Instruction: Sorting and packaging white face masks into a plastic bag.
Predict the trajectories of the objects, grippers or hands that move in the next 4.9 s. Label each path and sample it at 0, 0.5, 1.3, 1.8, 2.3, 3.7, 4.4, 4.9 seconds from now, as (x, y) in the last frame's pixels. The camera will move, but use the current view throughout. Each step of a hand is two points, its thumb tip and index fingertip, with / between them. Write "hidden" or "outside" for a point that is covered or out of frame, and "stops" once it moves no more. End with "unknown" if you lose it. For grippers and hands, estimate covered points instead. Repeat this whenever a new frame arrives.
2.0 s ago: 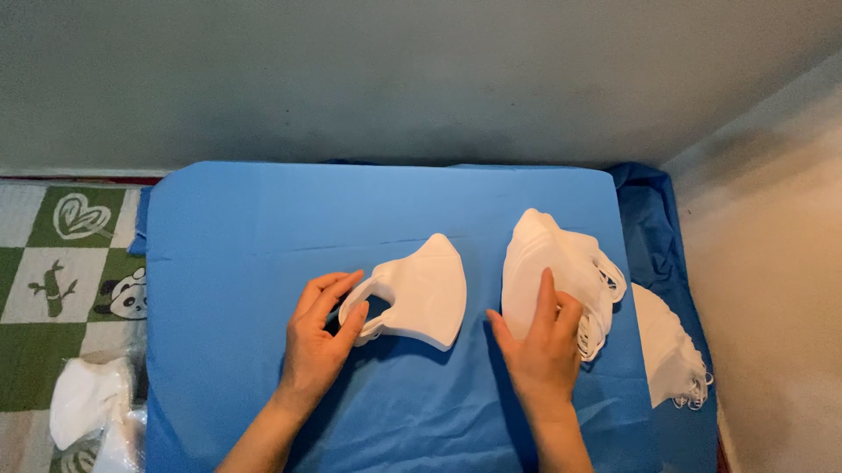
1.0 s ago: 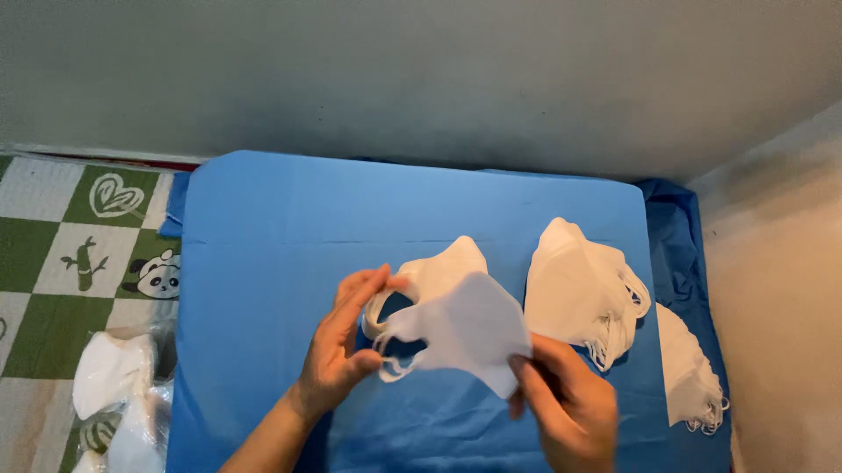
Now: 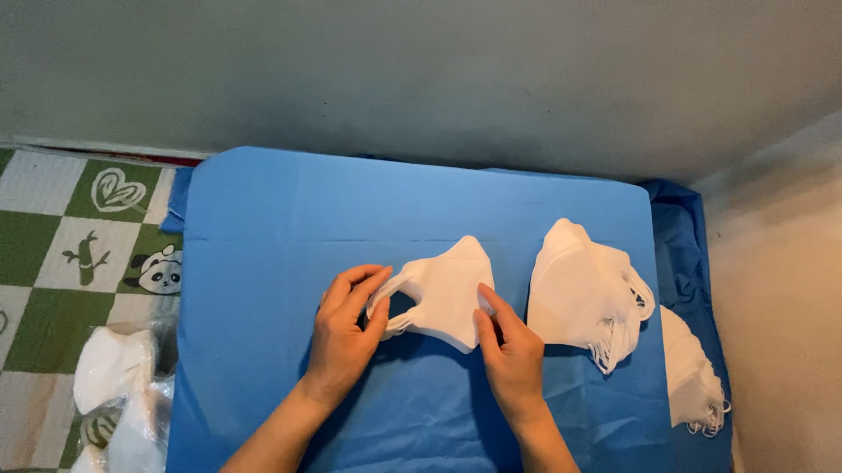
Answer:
stack of white face masks: (445, 300) (445, 300) (445, 300) (442, 298) (441, 297) (466, 346) (447, 361) (451, 364)
white face mask: hidden (582, 287) (602, 291) (458, 292) (446, 290) hidden hidden hidden
left hand: (385, 304)/(387, 272) (393, 307)/(391, 272) (399, 313)/(396, 275) (388, 315)/(368, 259) (385, 298)/(381, 265) (448, 354)/(453, 317) (444, 370)/(454, 326) (449, 369)/(458, 337)
right hand: (476, 317)/(481, 287) (529, 315)/(568, 280) (579, 326)/(581, 307) (494, 335)/(518, 281) (480, 318)/(492, 284) (463, 371)/(494, 313) (465, 394)/(500, 329) (478, 387)/(512, 313)

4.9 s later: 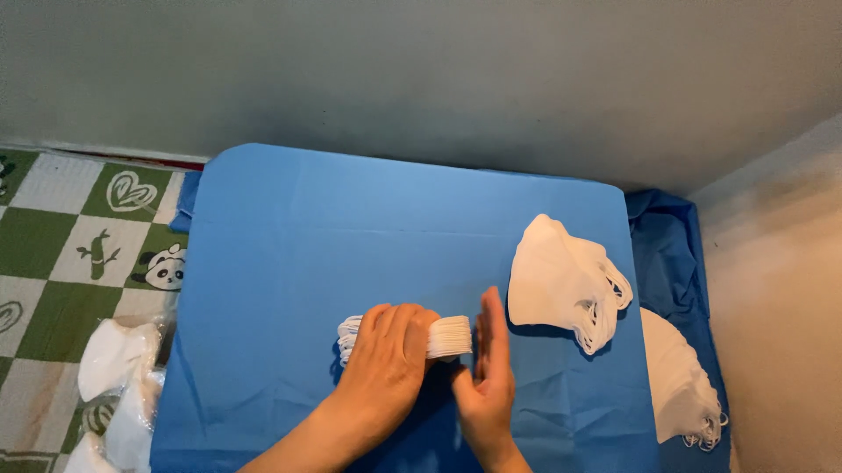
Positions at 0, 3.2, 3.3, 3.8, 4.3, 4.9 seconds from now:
clear plastic bag: hidden hidden (686, 361) (436, 254) (438, 265) (379, 215)
left hand: (429, 350)/(436, 317) (352, 330)/(355, 298) (369, 316)/(372, 280) (369, 277)/(363, 229) (371, 274)/(377, 256) (376, 291)/(378, 280)

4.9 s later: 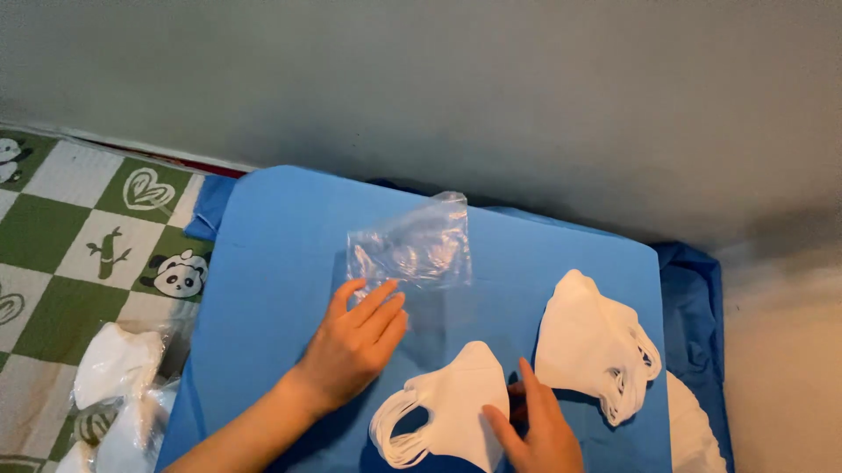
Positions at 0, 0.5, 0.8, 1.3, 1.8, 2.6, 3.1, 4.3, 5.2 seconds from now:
stack of white face masks: (459, 406) (458, 411) (459, 412) (419, 397) (429, 373) (429, 355) (409, 353) (427, 316) (412, 292)
clear plastic bag: (412, 250) (432, 273) (431, 282) (429, 281) (430, 274) (426, 272) (419, 270) (412, 264) (403, 258)
left hand: (399, 328)/(403, 316) (392, 304)/(421, 265) (406, 311)/(420, 279) (415, 323)/(426, 304) (417, 320)/(422, 313) (410, 330)/(391, 281) (402, 323)/(383, 278) (379, 331)/(389, 304) (381, 351)/(383, 293)
right hand: (489, 414)/(525, 368) (475, 418)/(508, 375) (478, 421)/(502, 383) (451, 401)/(459, 342) (451, 368)/(439, 335) (439, 378)/(446, 322) (449, 369)/(432, 322) (443, 326)/(407, 285) (434, 306)/(388, 267)

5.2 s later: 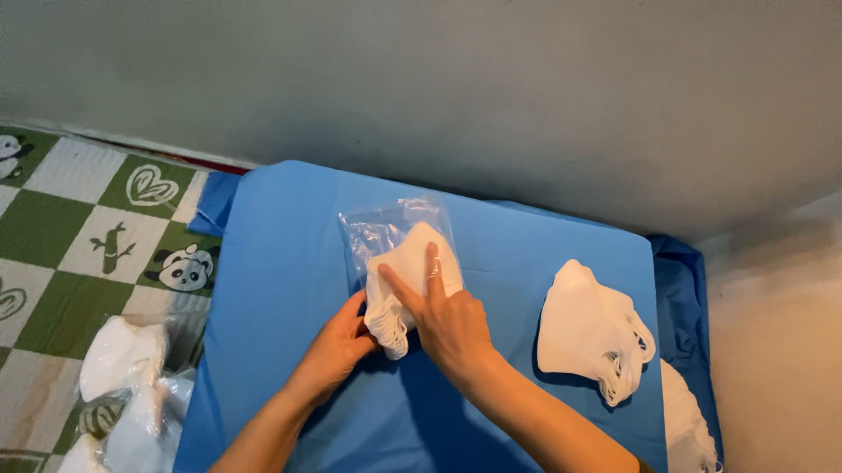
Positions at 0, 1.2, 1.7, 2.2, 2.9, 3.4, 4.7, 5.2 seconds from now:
stack of white face masks: (413, 277) (399, 266) (399, 264) (401, 253) (413, 259) stops
clear plastic bag: (399, 252) (390, 263) (393, 267) (395, 266) (410, 274) (409, 275) (414, 271) (409, 264)
left hand: (379, 343)/(380, 287) (381, 351)/(387, 313) (365, 331)/(361, 318) (368, 314)/(370, 272) (366, 291)/(385, 268) (379, 309)/(393, 290) (389, 349)/(386, 318) (371, 296)/(367, 297)
right hand: (429, 299)/(385, 261) (408, 306)/(368, 262) (404, 325)/(388, 283) (433, 310)/(428, 273) (388, 379)/(383, 338) (429, 369)/(420, 342) (457, 323)/(454, 313) (453, 291)/(451, 299)

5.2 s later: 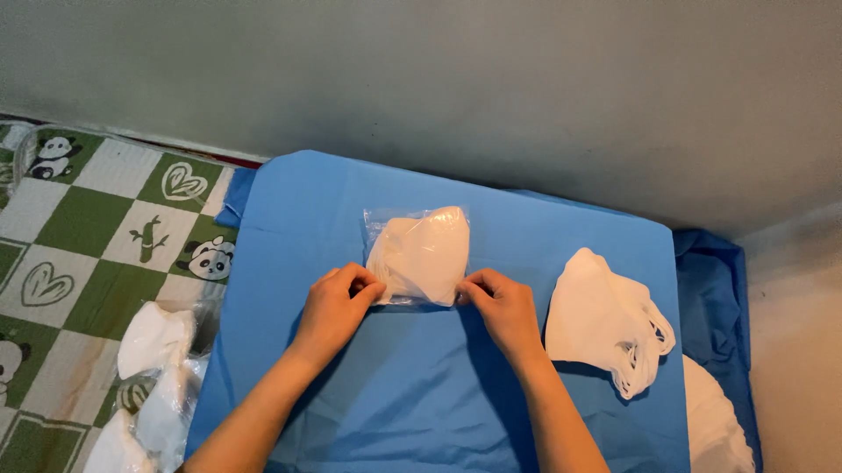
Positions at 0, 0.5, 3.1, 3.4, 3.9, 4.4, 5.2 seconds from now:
white face mask: hidden hidden (633, 320) (620, 327) (627, 308) (606, 311) (440, 305)
left hand: (380, 289)/(375, 290) (377, 284)/(367, 283) (118, 354)/(121, 321) (431, 337)/(449, 308) (454, 307)/(468, 294) (451, 307)/(463, 287) (410, 299)/(419, 282)
right hand: (460, 285)/(458, 292) (453, 284)/(454, 290) (561, 350)/(582, 323) (559, 353)/(573, 300) (560, 348)/(566, 313) (579, 349)/(581, 313) (486, 339)/(491, 302)

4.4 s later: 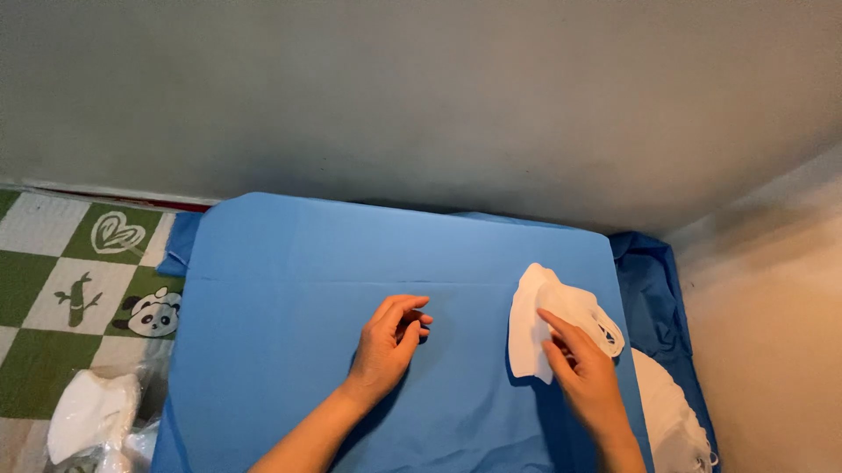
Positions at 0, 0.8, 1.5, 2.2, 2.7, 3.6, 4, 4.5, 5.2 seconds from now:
white face mask: (568, 319) (416, 338) (418, 317) (428, 298) (428, 298) hidden hidden hidden hidden
white face mask: hidden hidden hidden (564, 310) (448, 338) (427, 324) (429, 326) (429, 326) hidden
white face mask: hidden hidden hidden hidden hidden hidden (557, 309) (576, 317) (431, 326)
left hand: (418, 325)/(428, 304) (377, 323)/(383, 304) (371, 323)/(366, 317) (367, 323)/(362, 321) (401, 349)/(404, 293) (366, 327)/(372, 313) (374, 327)/(368, 304) (377, 322)/(375, 301) (377, 321)/(382, 303)
right hand: (543, 349)/(541, 314) (456, 351)/(457, 314) (466, 348)/(462, 319) (525, 336)/(541, 309) (490, 374)/(504, 317) (461, 341)/(461, 313) (509, 335)/(551, 297) (565, 344)/(567, 333) (463, 345)/(468, 312)

